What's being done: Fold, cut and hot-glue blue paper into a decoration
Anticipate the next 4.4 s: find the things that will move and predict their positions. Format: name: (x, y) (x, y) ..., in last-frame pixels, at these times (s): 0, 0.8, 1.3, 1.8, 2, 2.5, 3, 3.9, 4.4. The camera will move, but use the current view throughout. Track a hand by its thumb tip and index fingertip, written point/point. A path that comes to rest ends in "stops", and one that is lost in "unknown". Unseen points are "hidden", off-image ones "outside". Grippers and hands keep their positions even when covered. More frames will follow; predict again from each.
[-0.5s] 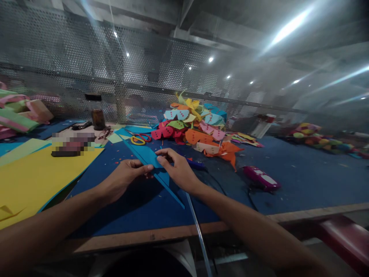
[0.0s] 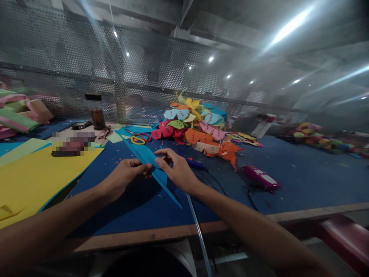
left hand: (157, 166)/(151, 172) (158, 167)/(153, 170) (157, 169)/(156, 168) (156, 166)/(150, 171) (156, 165)/(148, 171) (157, 166)/(145, 171) (156, 165)/(146, 171) (156, 170)/(148, 170) (157, 174)/(150, 174)
right hand: (156, 159)/(154, 155) (154, 163)/(158, 165) (155, 162)/(160, 165) (154, 163)/(159, 165) (153, 164)/(157, 165) (155, 161)/(160, 165) (155, 161)/(160, 165) (154, 159)/(162, 166) (154, 160)/(163, 168)

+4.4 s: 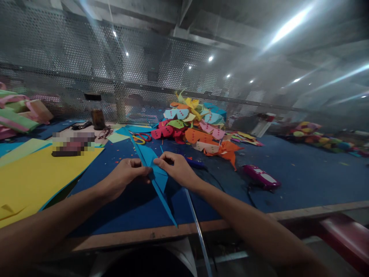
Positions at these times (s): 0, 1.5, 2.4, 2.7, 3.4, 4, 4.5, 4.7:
left hand: (156, 173)/(150, 173) (157, 176)/(151, 178) (155, 170)/(147, 171) (157, 176)/(153, 177) (157, 176)/(150, 178) (153, 164)/(144, 169) (154, 173)/(150, 173) (155, 178)/(150, 178)
right hand: (154, 159)/(163, 167) (158, 154)/(170, 167) (153, 160)/(166, 169) (154, 163)/(165, 170) (158, 154)/(171, 166) (152, 162)/(168, 172) (152, 162)/(163, 168) (154, 160)/(167, 169)

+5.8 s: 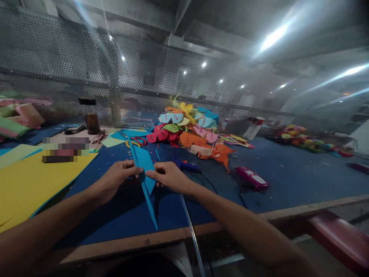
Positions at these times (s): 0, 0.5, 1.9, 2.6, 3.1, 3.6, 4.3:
folded blue paper: (145, 167) (146, 167) (118, 163) (116, 160) (116, 159) (115, 152) (115, 151)
scissors with yellow and red handles: (134, 142) (134, 142) (134, 142) (133, 141) (144, 130) (156, 160) (152, 171)
left hand: (147, 172)/(142, 172) (148, 174)/(139, 176) (121, 167)/(112, 170) (119, 163)/(109, 166) (117, 161)/(109, 164) (112, 154)/(108, 150) (112, 154)/(109, 146)
right hand: (142, 174)/(158, 179) (144, 170)/(158, 176) (134, 143)/(137, 143) (134, 144)/(137, 141) (145, 141)/(146, 142) (156, 172)/(160, 173) (153, 184)/(161, 181)

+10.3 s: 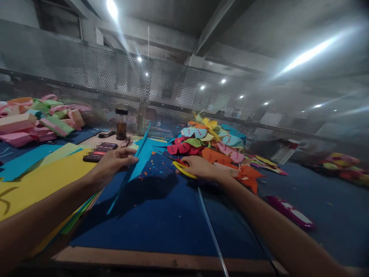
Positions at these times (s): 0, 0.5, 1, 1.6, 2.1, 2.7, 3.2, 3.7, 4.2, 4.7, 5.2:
folded blue paper: (141, 158) (144, 169) (151, 182) (159, 202) (156, 208) (156, 209) (157, 210) stops
scissors with yellow and red handles: (176, 165) (158, 152) stops
left hand: (141, 159)/(137, 152) (146, 167)/(142, 162) (153, 182)/(151, 174) (161, 201)/(158, 191) (158, 204)/(153, 198) (153, 202)/(156, 199) (154, 201)/(157, 207) (155, 201)/(159, 206) (156, 204)/(159, 211) (159, 204)/(157, 210) (159, 203)/(157, 209)
right hand: (174, 171)/(182, 170) (156, 152)/(158, 149) (172, 171)/(169, 170) (168, 218)/(167, 208) (166, 217)/(165, 211) (164, 215)/(164, 214) (165, 212)/(165, 212) (165, 212)/(164, 214) (165, 211)/(164, 213) stops

